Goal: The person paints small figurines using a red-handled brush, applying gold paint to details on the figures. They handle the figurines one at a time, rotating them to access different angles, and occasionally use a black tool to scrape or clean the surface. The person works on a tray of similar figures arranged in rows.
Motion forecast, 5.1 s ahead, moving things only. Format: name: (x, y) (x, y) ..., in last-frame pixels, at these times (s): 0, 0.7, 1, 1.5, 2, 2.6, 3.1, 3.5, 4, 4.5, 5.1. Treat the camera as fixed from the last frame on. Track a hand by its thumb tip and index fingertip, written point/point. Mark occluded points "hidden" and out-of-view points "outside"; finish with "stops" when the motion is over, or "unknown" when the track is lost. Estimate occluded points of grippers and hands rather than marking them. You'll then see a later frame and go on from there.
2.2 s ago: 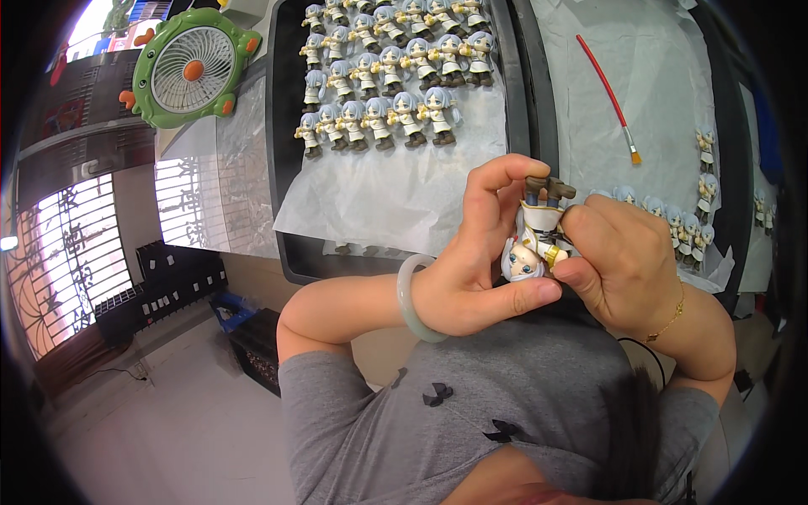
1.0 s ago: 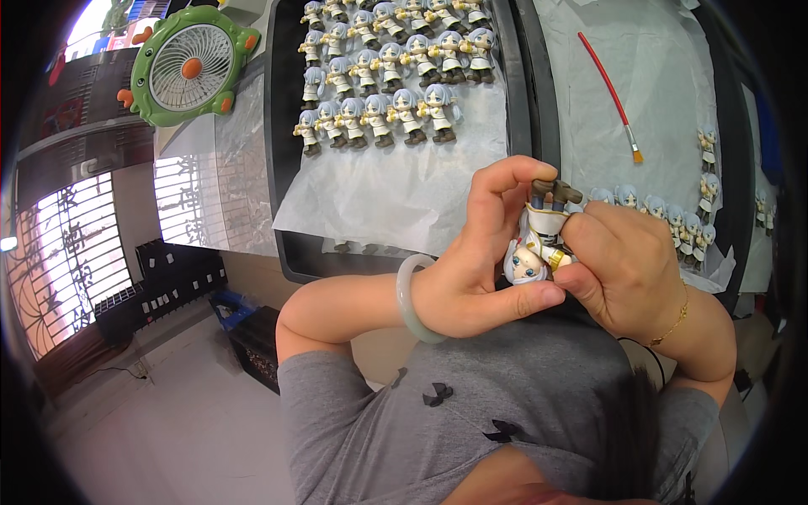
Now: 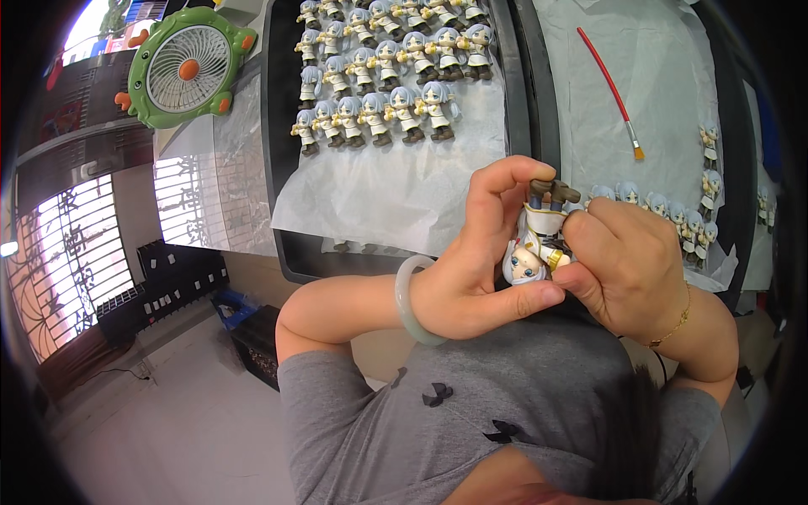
blue-haired figurine: (539, 235) (540, 233) (540, 225) (546, 216) (550, 215) (549, 233) (549, 234) (548, 234) (546, 231) (546, 227) (544, 223)
red-handled brush: (616, 93) (616, 93) (616, 93) (631, 60) (690, 218) (582, 38) stops
black scraping tool: hidden hidden hidden (642, 79) (679, 236) hidden hidden hidden hidden hidden hidden
left hand: (552, 302)/(541, 161) (557, 302)/(543, 162) (557, 290)/(543, 153) (547, 258)/(570, 161) (559, 258)/(578, 169) (557, 311)/(564, 150) (553, 318)/(552, 151) (552, 319)/(552, 151) (561, 308)/(550, 151) (558, 309)/(543, 143) (557, 304)/(541, 139)
right hand: (542, 282)/(574, 240) (543, 278)/(575, 240) (550, 272)/(580, 230) (628, 87)/(636, 90) (634, 190)/(643, 173) (625, 205)/(620, 172) (555, 283)/(586, 240) (553, 281)/(584, 237) (553, 277)/(580, 233) (552, 269)/(579, 231) (555, 261)/(577, 226)

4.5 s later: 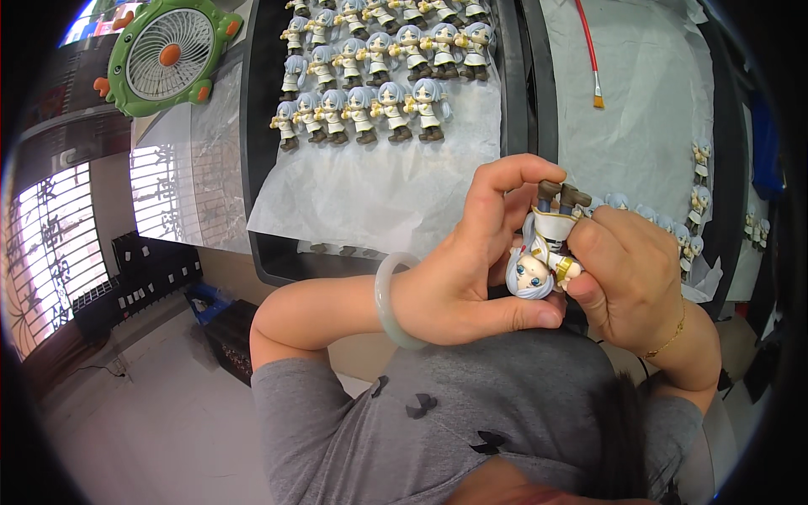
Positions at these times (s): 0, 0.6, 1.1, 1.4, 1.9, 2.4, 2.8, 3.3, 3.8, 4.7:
left hand: (551, 326)/(548, 155) (550, 321)/(546, 150) (551, 306)/(551, 149) (554, 309)/(543, 151) (552, 309)/(544, 154) (551, 319)/(546, 159) (552, 312)/(553, 162) (551, 311)/(556, 162) (552, 324)/(552, 166) (547, 327)/(549, 160)

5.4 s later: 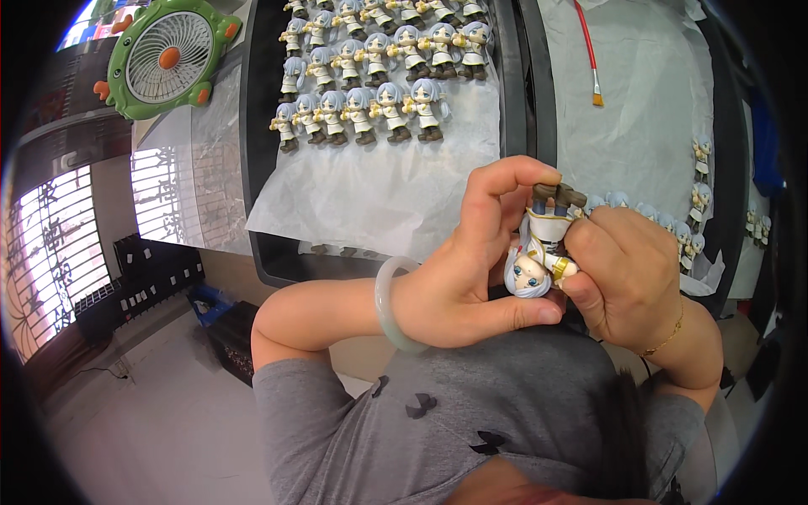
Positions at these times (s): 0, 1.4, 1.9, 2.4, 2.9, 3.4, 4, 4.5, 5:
blue-haired figurine: (542, 242) (538, 193) (524, 234) (540, 244) (547, 260) (545, 251) stops
red-handled brush: (591, 48) (675, 122) (620, 93) stops
black scraping tool: hidden (649, 184) (645, 112) (623, 242) (589, 261) (577, 261) hidden hidden hidden
left hand: (550, 320)/(549, 162) (544, 250)/(551, 134) (479, 196)/(535, 202) (517, 203)/(549, 214) (537, 211)/(553, 240) (550, 246)/(545, 233) (548, 292)/(547, 230) unknown
right hand: (548, 283)/(577, 251) (632, 160)/(626, 154) (626, 118)/(626, 120) (591, 271)/(580, 251) (567, 274)/(601, 261) (574, 274)/(610, 268) (571, 273)/(613, 269) (569, 270)/(609, 263) (568, 268)/(606, 264)

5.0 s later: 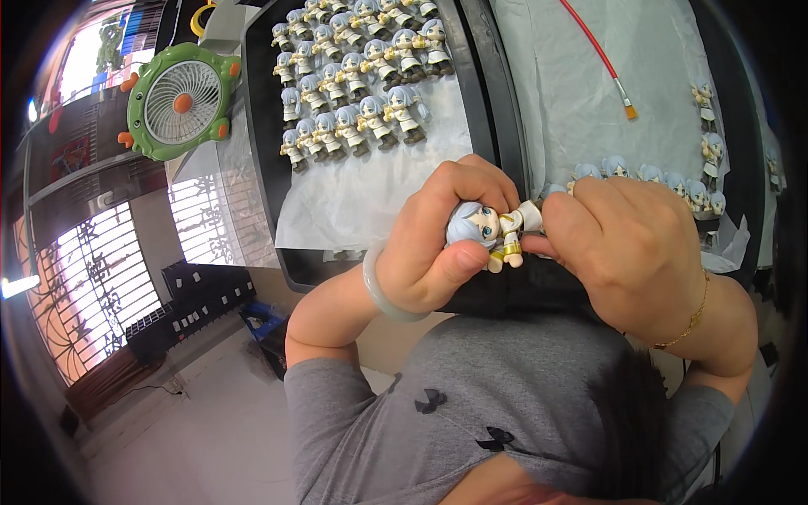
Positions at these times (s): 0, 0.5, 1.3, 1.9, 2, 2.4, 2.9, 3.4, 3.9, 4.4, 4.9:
blue-haired figurine: (497, 227) (498, 226) (495, 228) (494, 229) (494, 229) (494, 230) (494, 230) (493, 230) (492, 230) (495, 223) (343, 95)

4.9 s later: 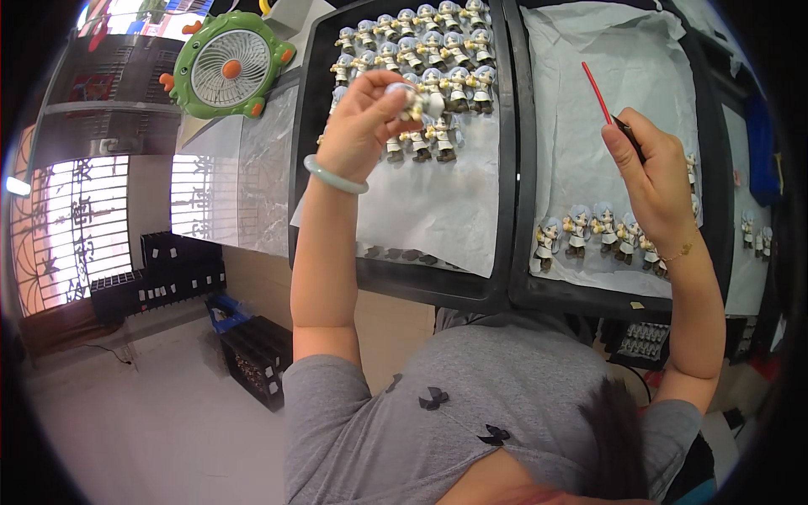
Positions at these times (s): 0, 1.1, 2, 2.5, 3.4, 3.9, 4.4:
blue-haired figurine: (418, 101) hidden (470, 131) stops
black scraping tool: (629, 136) hidden hidden (637, 106) hidden (651, 95) (627, 119)
blue-haired figurine: (691, 170) (691, 170) (691, 170) (691, 170) (627, 162) (545, 160) (517, 201)
left hand: (398, 89)/(410, 80) (427, 139)/(448, 97) unknown
right hand: (605, 129)/(621, 151) (558, 112)/(564, 108) (561, 96)/(564, 95) (612, 101)/(621, 101) (730, 71)/(728, 66) (636, 96)/(642, 101) (618, 121)/(629, 126)

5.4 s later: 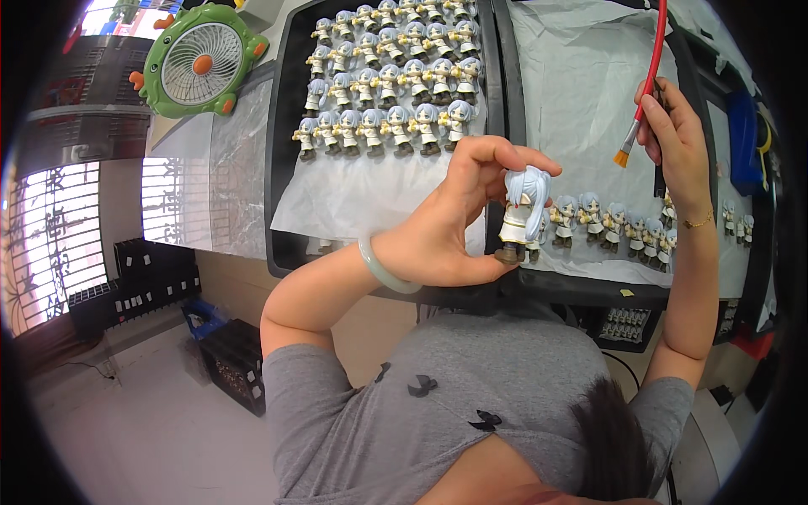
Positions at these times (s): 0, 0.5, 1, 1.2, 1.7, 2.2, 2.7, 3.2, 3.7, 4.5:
red-handled brush: (651, 78) (650, 80) (649, 101) (644, 101) (647, 105) (658, 118) (681, 140) (720, 170) (716, 151) (654, 111)
blue-haired figurine: (520, 212) (514, 215) (519, 230) (517, 231) (487, 173) (305, 181) stops
blue-haired figurine: (563, 220) (563, 220) (563, 220) (563, 220) (563, 220) (563, 220) (563, 220) (554, 205) (537, 181) (534, 218)
left hand: (510, 258)/(527, 163) (505, 240)/(529, 172) (508, 261)/(527, 185) (513, 265)/(521, 194) (487, 210)/(479, 140) (304, 199)/(307, 159) (295, 205)/(300, 153) (561, 209)/(567, 199) (532, 163)/(550, 132) (517, 279)/(550, 152)
right hand: (643, 95)/(632, 93) (645, 100)/(633, 92) (650, 111)/(641, 96) (648, 113)/(638, 97) (647, 111)/(637, 95) (643, 115)/(632, 95) (651, 117)/(638, 99) (661, 92)/(662, 91) (651, 103)/(641, 97) (634, 112)/(623, 102)

